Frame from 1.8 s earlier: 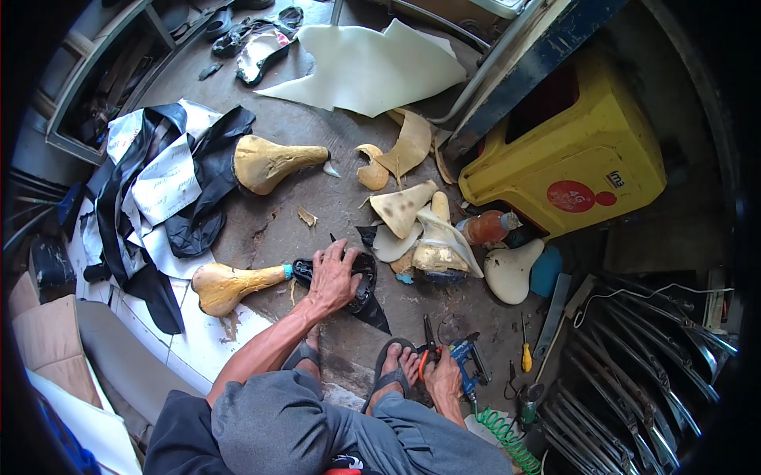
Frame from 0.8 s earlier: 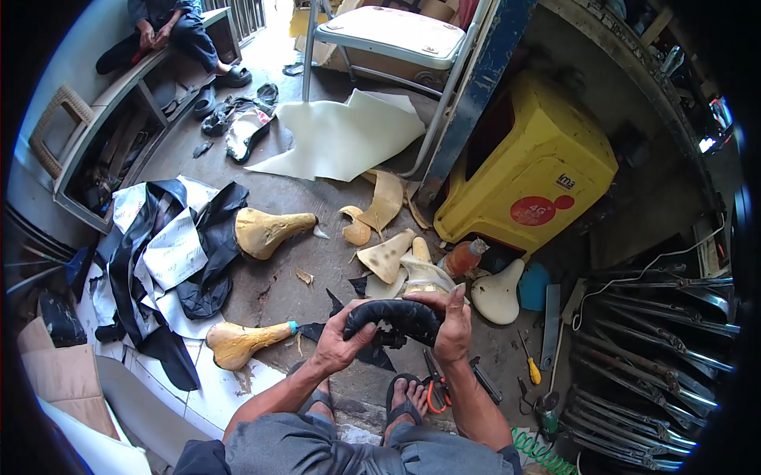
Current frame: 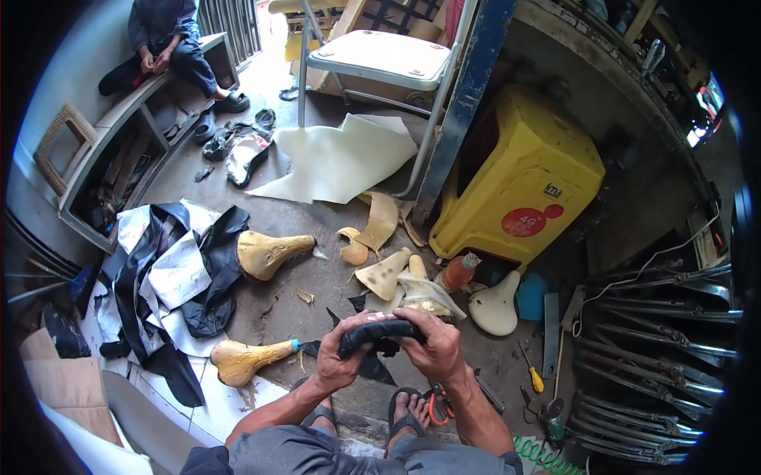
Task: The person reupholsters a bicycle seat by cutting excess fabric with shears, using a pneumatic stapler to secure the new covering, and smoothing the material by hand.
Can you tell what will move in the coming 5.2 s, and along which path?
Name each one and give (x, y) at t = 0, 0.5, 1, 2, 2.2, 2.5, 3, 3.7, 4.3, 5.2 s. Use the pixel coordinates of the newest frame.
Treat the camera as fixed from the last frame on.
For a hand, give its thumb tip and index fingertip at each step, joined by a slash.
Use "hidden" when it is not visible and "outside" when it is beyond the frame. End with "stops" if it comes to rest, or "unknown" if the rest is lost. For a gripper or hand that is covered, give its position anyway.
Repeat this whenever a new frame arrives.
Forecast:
black-covered bicycle saddle: (380, 335) (366, 334) (350, 344) (329, 346) (330, 345) (331, 345) (329, 346) (329, 346) (331, 345) (341, 351)
orange-handled shears: (439, 401) (439, 401) (439, 401) (424, 397) (426, 396) (429, 395) (397, 370) (378, 369) (379, 375) (411, 356)
left hand: (372, 345)/(374, 320) (355, 328)/(350, 310) (355, 321)/(349, 307) (363, 349)/(361, 346) (363, 351)/(362, 347) (364, 352)/(363, 349) (359, 354)/(357, 348) (360, 356)/(358, 350) (359, 355)/(357, 346) (366, 351)/(363, 342)
right hand: (395, 336)/(400, 311) (421, 350)/(427, 333) (430, 411)/(440, 387) (433, 409)/(440, 390) (431, 411)/(441, 391) (433, 409)/(442, 389) (385, 381)/(385, 385) (367, 371)/(368, 398) (360, 377)/(368, 395) (381, 370)/(396, 364)

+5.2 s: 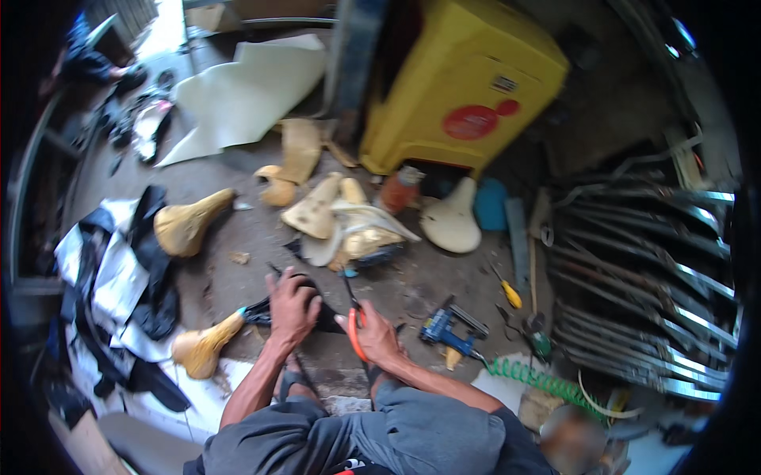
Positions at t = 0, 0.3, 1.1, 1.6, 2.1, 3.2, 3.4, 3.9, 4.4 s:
black-covered bicycle saddle: (291, 309) (272, 314) (272, 314) (285, 301) stops
orange-handled shears: (356, 317) (325, 297) (322, 319) (348, 337) (346, 335) (339, 332) stops
left hand: (319, 301)/(314, 291) (315, 280)/(320, 281) (297, 275)/(306, 278) (315, 305)/(309, 300) (320, 305)/(313, 300) (316, 307)/(310, 302) (317, 308)/(311, 302) stops
right hand: (338, 321)/(355, 309) (336, 323)/(342, 287) (325, 349)/(317, 315) (344, 331)/(344, 345) (337, 323)/(340, 343) (325, 323)/(336, 343) (332, 328)/(346, 341) (354, 339)/(368, 348) (356, 340)/(368, 347)

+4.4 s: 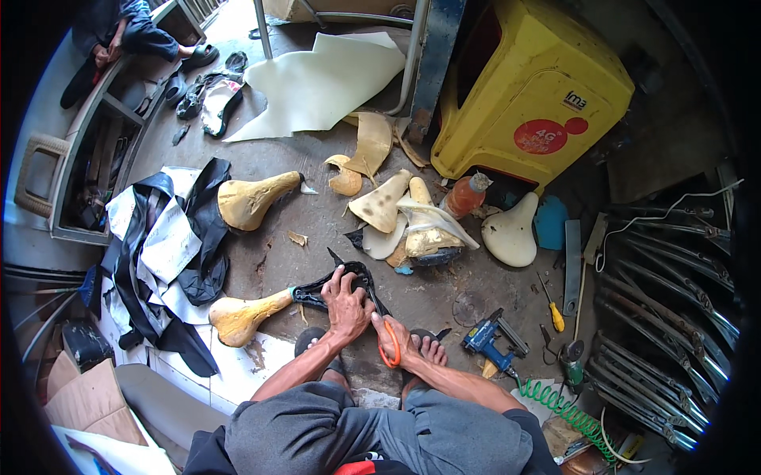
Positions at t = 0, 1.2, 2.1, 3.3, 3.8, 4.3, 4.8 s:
orange-handled shears: (384, 324) (384, 327) (386, 323) (388, 322) (392, 320) (394, 317) (396, 312)
right hand: (398, 336)/(408, 346) (399, 337)/(405, 344) (378, 314)/(383, 329) (401, 337)/(407, 347) (382, 311)/(385, 327) (388, 309)/(387, 325) (387, 310)/(396, 323)

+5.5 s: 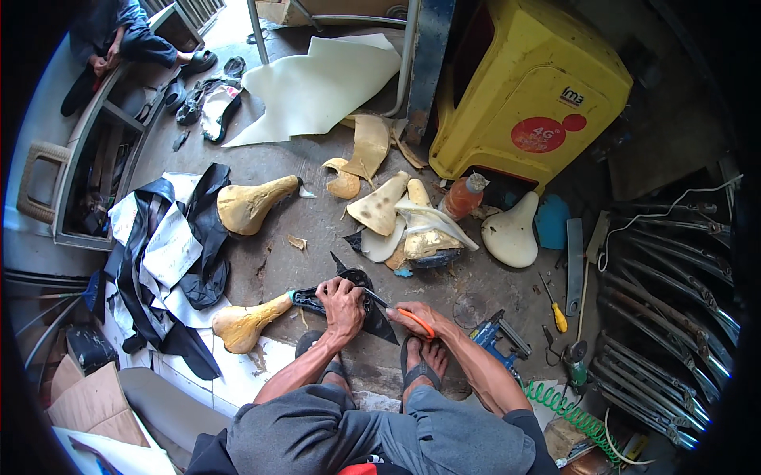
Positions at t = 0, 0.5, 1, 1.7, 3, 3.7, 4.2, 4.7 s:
black-covered bicycle saddle: (335, 293) (334, 294) (334, 295) (337, 296) (341, 296) (347, 304) (322, 243) (295, 260)
orange-handled shears: (397, 312) (408, 316) (408, 322) (406, 302) (409, 310) (489, 295) (489, 303) (489, 303)
left hand: (362, 298)/(363, 292) (365, 302)/(366, 296) (365, 300)/(364, 295) (367, 300)/(366, 294) (361, 292)/(360, 289) (359, 297)/(347, 277) (311, 238)/(297, 212) (259, 247)/(280, 227)
right hand: (388, 312)/(396, 321) (395, 324)/(409, 312) (402, 325)/(417, 320) (410, 295)/(415, 292) (415, 305)/(415, 300) (477, 315)/(483, 296) (340, 311)/(355, 243) (328, 316)/(343, 254)

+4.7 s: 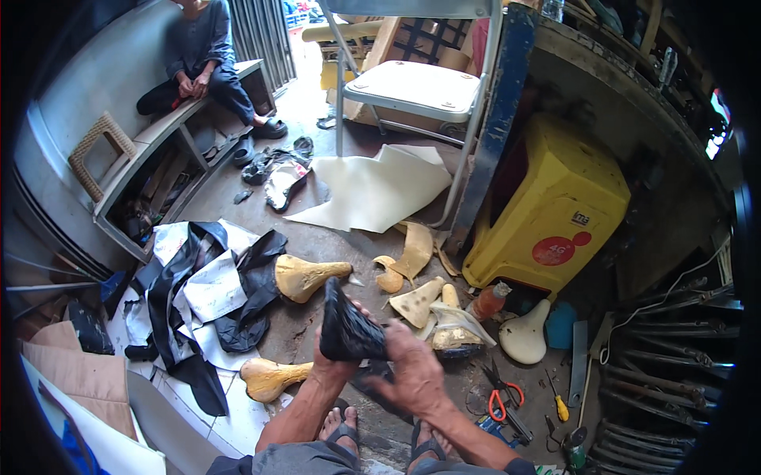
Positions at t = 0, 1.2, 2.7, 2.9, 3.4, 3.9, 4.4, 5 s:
black-covered bicycle saddle: (351, 330) (366, 365) (361, 359) (342, 350) (308, 361) stops
old foam-lined black saddle cover: (416, 303) (416, 303) (416, 303) (420, 302) (451, 331) (447, 339) (438, 351) (417, 367)
large white-backed black vinyl piece: (215, 287) (215, 287) (215, 287) (215, 287) (215, 287) (202, 277) (163, 283) (163, 283)
left hand: (324, 312)/(346, 301) (376, 342)/(392, 347) (393, 395)/(398, 386) (388, 380)/(393, 370) (252, 322)/(243, 314) (203, 287)/(199, 289) (243, 295)/(238, 287) (205, 363)/(191, 357)
right hand: (371, 379)/(395, 332) (395, 378)/(414, 349) (411, 336)/(417, 315) (414, 325)/(421, 300) (469, 343)/(480, 328) (474, 346)/(481, 337) (466, 350)/(475, 341) (442, 364)/(452, 355)

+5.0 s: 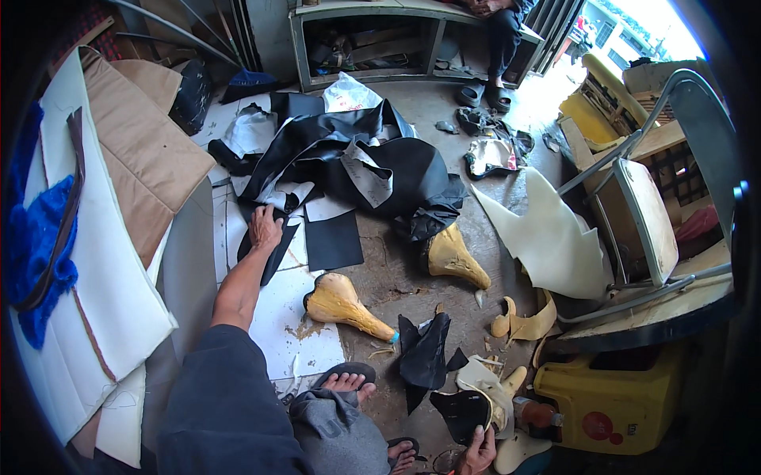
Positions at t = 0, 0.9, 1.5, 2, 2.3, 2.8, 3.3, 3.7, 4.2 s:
old foam-lined black saddle cover: (464, 413) (469, 413) (468, 412) (471, 413) (460, 410) (474, 413) (440, 424) hidden hidden
grey-backed vinyl strip: (283, 197) (372, 199) (388, 232) stops
rectangular black vinyl offcut: (333, 240) (333, 240) (333, 242) (423, 133) (413, 177) stops
rounded black vinyl sheet: (264, 251) (264, 251) (264, 251) (264, 251) (241, 229) (345, 214) (482, 390) (446, 400) (433, 394)
left hand: (283, 221)/(276, 205) (403, 160)/(405, 145) (325, 236)/(308, 231) (381, 127)/(386, 126) (257, 227)/(241, 227) (338, 188)/(342, 179) (463, 359)/(472, 354) (417, 398)/(421, 393) (412, 394)/(404, 387)
right hand: (479, 428)/(485, 423) (485, 426)/(489, 423) (484, 427)/(488, 424) (487, 427)/(489, 424) (489, 431)/(486, 421) (483, 429)/(486, 419) (444, 433)/(440, 421) (449, 420)/(451, 415) (435, 413)/(442, 414)

